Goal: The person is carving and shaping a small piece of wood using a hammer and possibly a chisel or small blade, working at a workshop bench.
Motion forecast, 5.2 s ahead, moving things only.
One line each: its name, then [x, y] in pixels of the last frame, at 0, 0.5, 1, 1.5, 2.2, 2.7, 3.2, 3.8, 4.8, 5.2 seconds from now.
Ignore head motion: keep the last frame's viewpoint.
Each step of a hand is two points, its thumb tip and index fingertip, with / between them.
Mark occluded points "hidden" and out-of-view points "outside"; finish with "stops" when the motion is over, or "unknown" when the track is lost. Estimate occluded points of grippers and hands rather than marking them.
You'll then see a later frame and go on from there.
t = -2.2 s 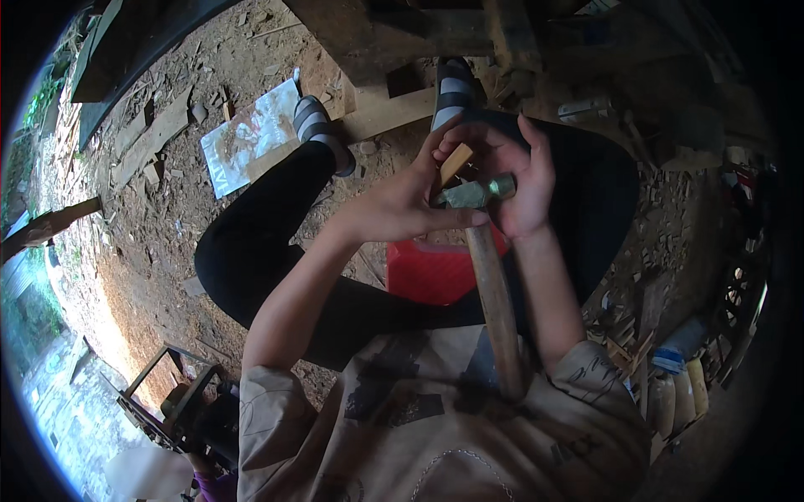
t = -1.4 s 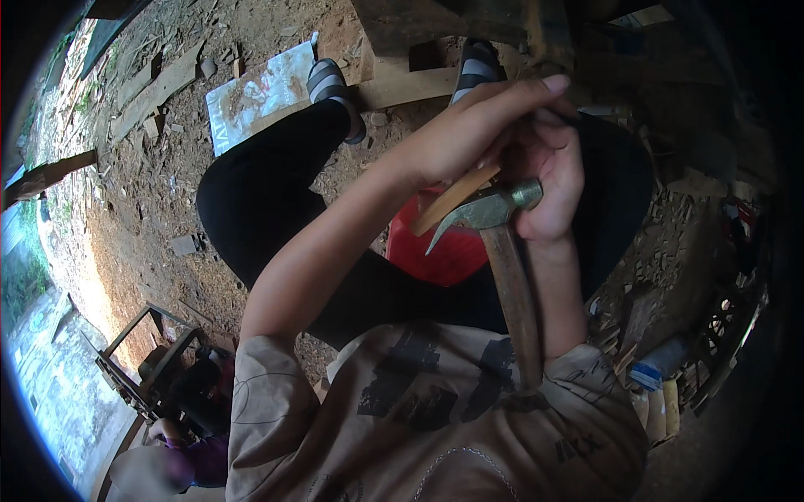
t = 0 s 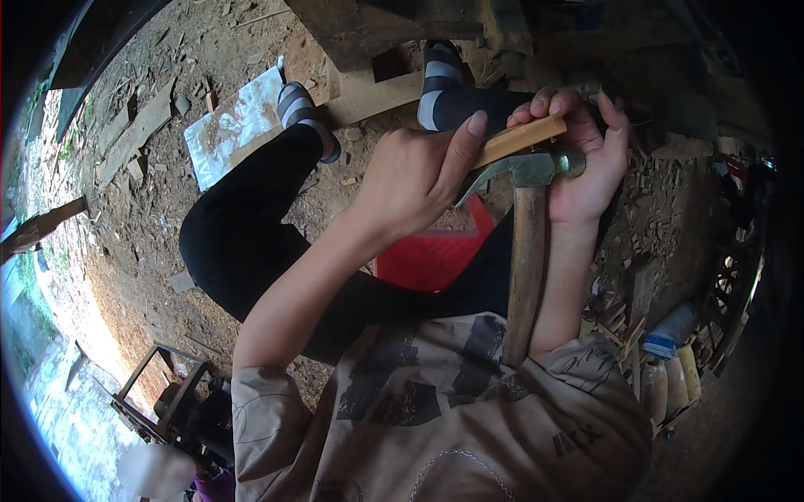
claw hammer with wooden handle: [530, 226] [521, 228] [517, 236] [489, 255] [497, 263] [517, 264] [522, 252] [493, 250] [482, 249] [499, 248]
small curved wood strip: [502, 146] [491, 145] [483, 159] [433, 199] [455, 206] [483, 204] [500, 172] [442, 124] [403, 172] [421, 176]
left hand: [482, 127]/[458, 166] [465, 124]/[446, 166] [461, 137]/[450, 168] [556, 73]/[556, 111] [590, 131]/[588, 159] [599, 123]/[598, 134] [541, 188]/[500, 175] [488, 117]/[445, 135] [438, 96]/[445, 117] [470, 96]/[472, 130]
right hand: [616, 103]/[566, 110] [613, 105]/[548, 94] [604, 111]/[542, 126] [547, 106]/[478, 129] [589, 137]/[536, 119] [626, 149]/[567, 152] [615, 144]/[546, 145] [479, 185]/[465, 190] [445, 208]/[443, 196] [466, 199]/[464, 195]

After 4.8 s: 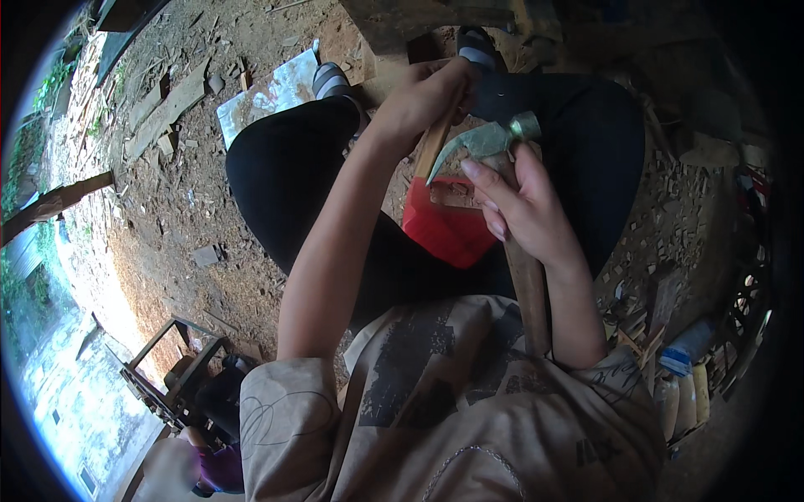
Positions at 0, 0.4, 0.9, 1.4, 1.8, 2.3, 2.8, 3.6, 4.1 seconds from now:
claw hammer with wooden handle: [511, 211] [528, 210] [521, 198] [524, 202] [519, 217] [516, 211] [518, 166] [503, 146] [513, 150]
small curved wood strip: [435, 136] [453, 138] [440, 143] [443, 153] [442, 167] [446, 128] [413, 97] [352, 27] [384, 23]
left hand: [470, 63]/[476, 85] [500, 63]/[502, 98] [488, 61]/[485, 83] [478, 71]/[484, 85] [480, 82]/[481, 97] [465, 64]/[468, 98] outside/[425, 42] [255, 13]/[314, 42] outside/[358, 31]
right hand: [475, 165]/[474, 158] [496, 157]/[494, 158] [489, 130]/[492, 149] [493, 134]/[494, 153] [490, 149]/[487, 164] [483, 151]/[485, 169] [466, 105]/[475, 124] [471, 30]/[462, 54] [468, 37]/[459, 61]

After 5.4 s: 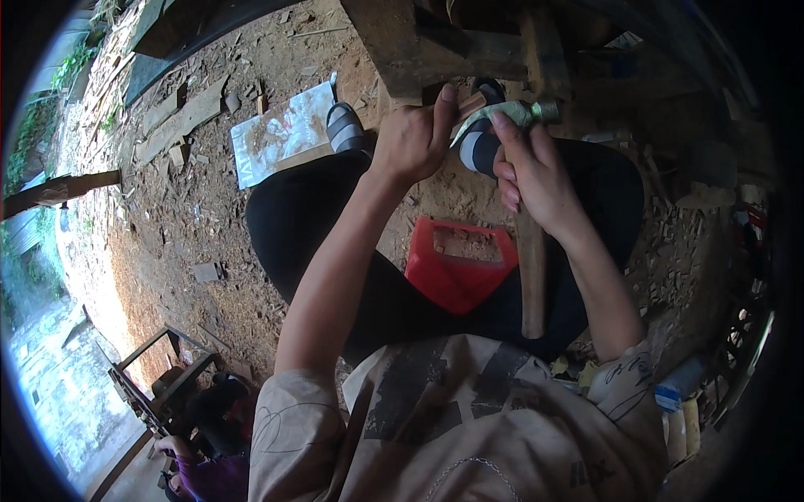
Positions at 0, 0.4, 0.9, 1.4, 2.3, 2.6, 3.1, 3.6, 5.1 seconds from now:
claw hammer with wooden handle: [525, 201] [536, 219] [564, 254] [591, 281] [556, 274] [592, 268] [603, 139] [622, 146] [606, 161]
small curved wood strip: [462, 109] [472, 123] [524, 145] [579, 174] [514, 161] [567, 122] [646, 82] [629, 70] [625, 100]
left hand: [451, 97]/[451, 121] [463, 123]/[468, 117] [513, 145]/[515, 150] [571, 162]/[575, 191] [508, 153]/[502, 175] [562, 88]/[530, 96] [672, 52]/[659, 20] [519, 96]/[518, 81] [539, 102]/[547, 110]
right hand: [499, 116]/[503, 139] [506, 135]/[514, 158] [546, 171]/[554, 188] [587, 204]/[594, 214] [544, 213]/[546, 204] [600, 216]/[584, 219] [569, 96]/[561, 95] [593, 101]/[592, 142] [588, 128]/[581, 154]

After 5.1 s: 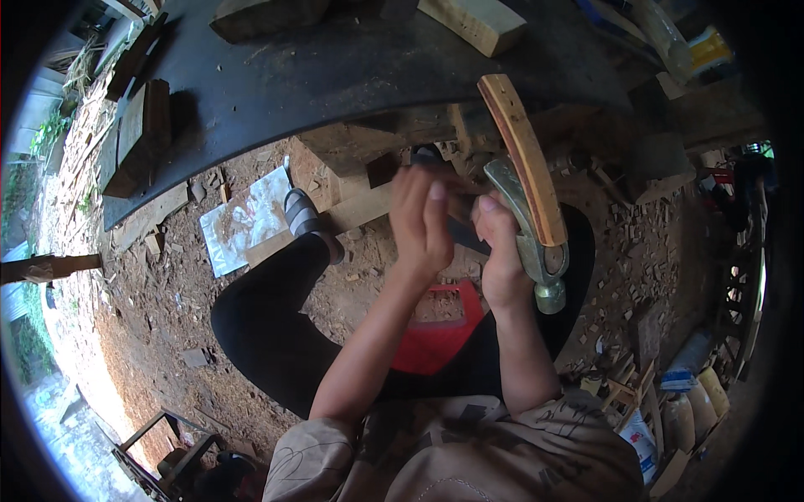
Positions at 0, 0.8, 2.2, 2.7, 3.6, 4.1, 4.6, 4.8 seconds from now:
claw hammer with wooden handle: [515, 226] [496, 215] [508, 225] [524, 217] [516, 228] [516, 229] [504, 219] [512, 218]
small curved wood strip: [526, 158] [477, 132] [518, 132] [544, 124] [546, 120] [541, 121] [542, 119] [551, 116]
left hand: [442, 188]/[457, 188] outside [512, 222]/[489, 218] [516, 226]/[494, 220] [515, 231]/[502, 205] [508, 230]/[491, 218] [507, 227]/[487, 222] [510, 224]/[493, 216]
right hand: [492, 200]/[490, 226] [466, 180]/[458, 195] [637, 254]/[648, 247] [609, 10]/[569, 165] [458, 252]/[478, 208] [471, 249]/[580, 168] [489, 223]/[557, 117] [486, 191]/[542, 98]

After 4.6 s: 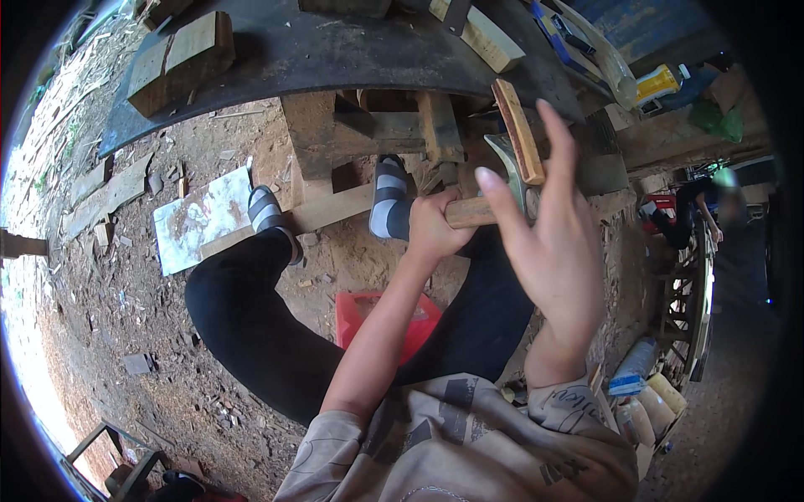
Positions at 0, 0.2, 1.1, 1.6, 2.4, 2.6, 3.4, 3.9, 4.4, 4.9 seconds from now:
claw hammer with wooden handle: [480, 210] [487, 209] [483, 189] [454, 191] [444, 208] [440, 221] [424, 240] [443, 233] [450, 214] [425, 241]
small curved wood strip: [518, 131] [525, 128] [507, 98] [505, 83] hidden hidden hidden [502, 106] [507, 114] [497, 107]
left hand: [483, 216]/[464, 212] [485, 214]/[470, 208] [480, 207]/[467, 195] [467, 201]/[458, 198] [461, 196]/[455, 202] [470, 213]/[457, 197] [437, 195]/[433, 185] [462, 204]/[444, 194] [460, 202]/[450, 187] [445, 190]/[436, 189]
right hand: [509, 171]/[550, 113] [508, 149]/[543, 100] [507, 108]/[517, 83] [513, 107]/[518, 96] [509, 115]/[517, 94] [505, 116]/[516, 90] [482, 122]/[518, 91] [487, 120]/[524, 99] [489, 116]/[520, 98] [482, 122]/[518, 93]

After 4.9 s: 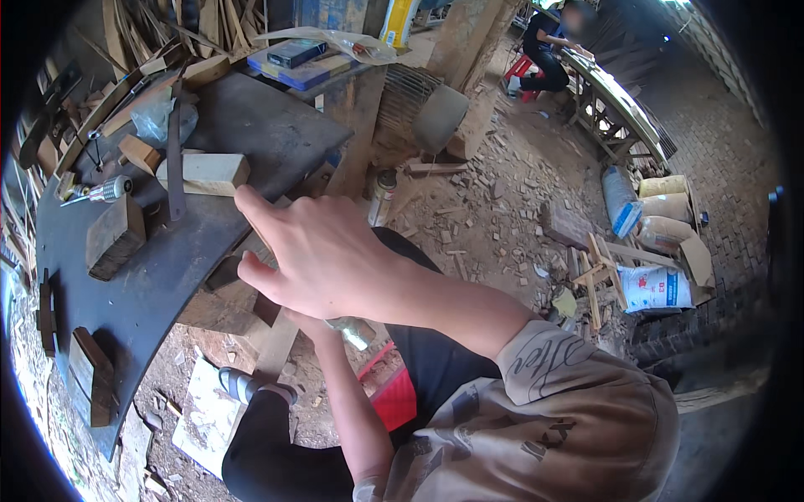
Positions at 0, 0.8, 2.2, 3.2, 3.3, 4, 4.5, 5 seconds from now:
claw hammer with wooden handle: [344, 326] [347, 344] [315, 321] [321, 313] [322, 313] [330, 313] [334, 316] [336, 283]
small curved wood strip: [260, 233] hidden [249, 226] [258, 229] [258, 227] [262, 231] [256, 234] [277, 231]
left hand: [321, 280]/[317, 282] [320, 284]/[316, 286] [297, 287]/[289, 280] [317, 286]/[307, 288] [319, 286]/[307, 287] [323, 281]/[308, 282] [326, 283]/[311, 281] [333, 282]/[319, 288]
right hand: [260, 259]/[266, 201] [267, 264]/[265, 200] [263, 260]/[265, 199] [263, 257]/[271, 208] [263, 256]/[273, 208] [261, 255]/[270, 214] [261, 255]/[264, 210] [267, 243]/[270, 201]

